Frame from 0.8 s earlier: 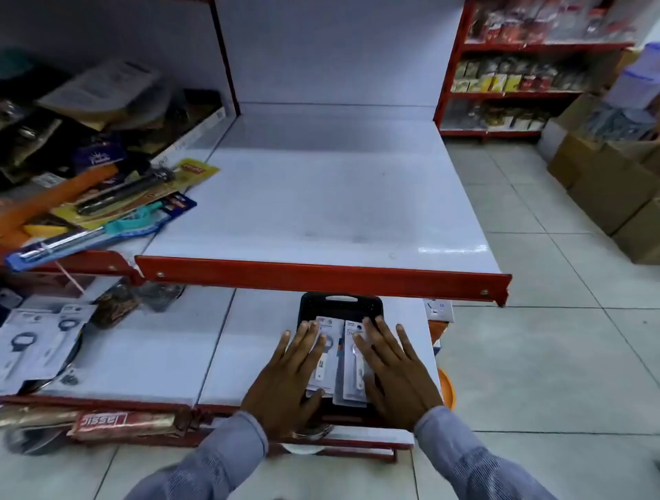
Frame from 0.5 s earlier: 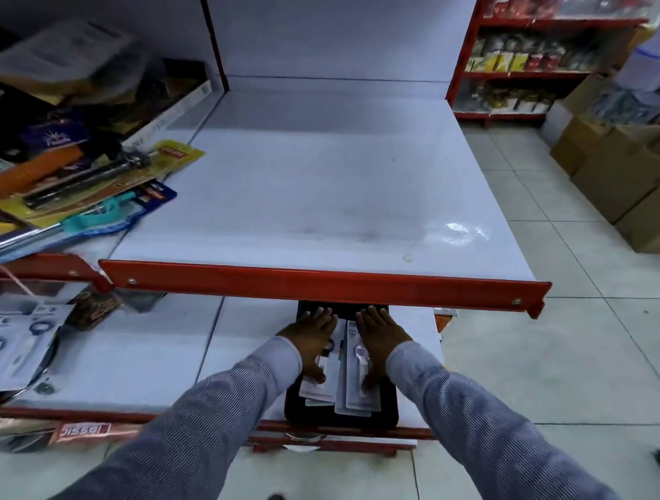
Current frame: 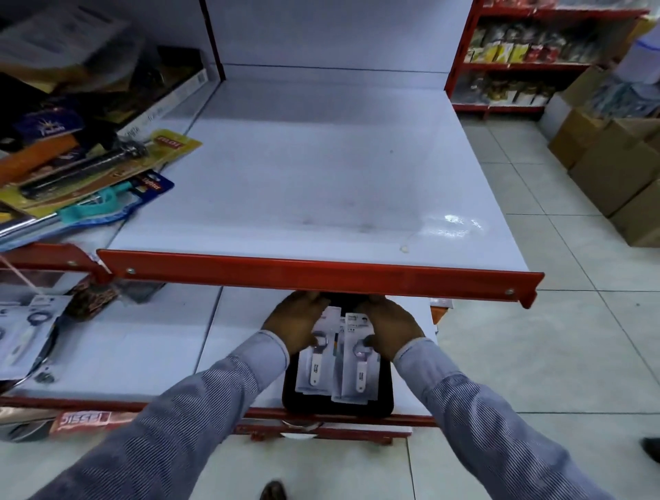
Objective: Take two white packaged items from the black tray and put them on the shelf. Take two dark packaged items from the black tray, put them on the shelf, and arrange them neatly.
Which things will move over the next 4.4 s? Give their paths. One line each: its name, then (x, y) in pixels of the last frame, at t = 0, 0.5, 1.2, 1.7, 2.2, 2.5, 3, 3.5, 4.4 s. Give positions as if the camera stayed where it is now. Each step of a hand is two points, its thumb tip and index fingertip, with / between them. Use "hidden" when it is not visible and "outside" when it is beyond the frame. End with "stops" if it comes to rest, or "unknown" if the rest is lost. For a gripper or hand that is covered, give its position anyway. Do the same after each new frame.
packaged white bottle opener: (319, 354) (301, 326) (275, 207) stops
packaged white bottle opener: (361, 357) (360, 322) (352, 210) (355, 225) stops
packaged dark bottle opener: hidden (320, 361) (320, 361) (320, 361) (320, 361) (320, 361) (319, 361) (324, 376) (400, 203)
packaged dark bottle opener: hidden (351, 373) (351, 373) (351, 373) (351, 373) (351, 373) (348, 366) (402, 444) (488, 206)
left hand: (317, 340)/(328, 297) (294, 290)/(308, 263) (282, 151)/(275, 153) (315, 227)/(289, 141) (329, 384)/(332, 332) (320, 380)/(328, 310) (319, 365)/(322, 307) (318, 345)/(328, 320) (399, 167)/(384, 141)
right hand: (367, 339)/(354, 309) (393, 279)/(368, 259) (365, 156)/(356, 149) (360, 207)/(399, 120) (375, 359)/(359, 321) (359, 381)/(361, 312) (357, 370)/(358, 313) (379, 325)/(372, 314) (456, 164)/(466, 152)

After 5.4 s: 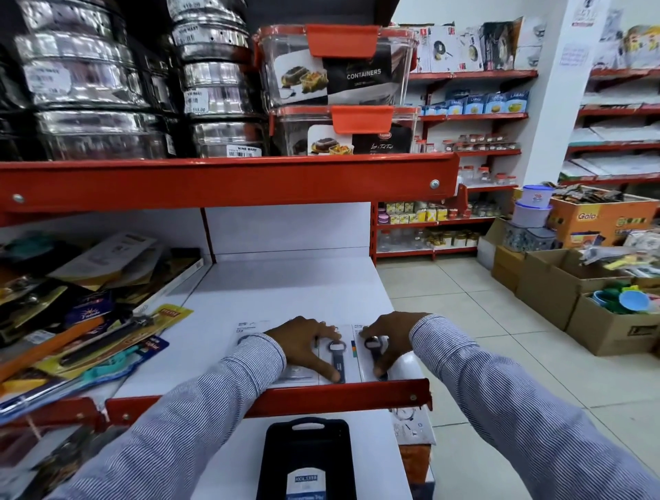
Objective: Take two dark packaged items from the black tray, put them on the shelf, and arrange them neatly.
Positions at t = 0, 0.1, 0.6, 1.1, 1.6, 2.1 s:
packaged white bottle opener: (246, 336) (246, 336) (246, 336) (246, 336) (247, 356) (257, 360)
packaged white bottle opener: (298, 370) (298, 370) (298, 351) (299, 356) stops
left hand: (338, 377)/(341, 337) (337, 376)/(341, 336) (299, 365)/(303, 327) (300, 376)/(306, 333) (242, 375)/(257, 332) (253, 383)/(270, 338)
right hand: (375, 373)/(360, 331) (375, 373)/(360, 330) (372, 375)/(346, 337) (374, 375)/(343, 339) stops

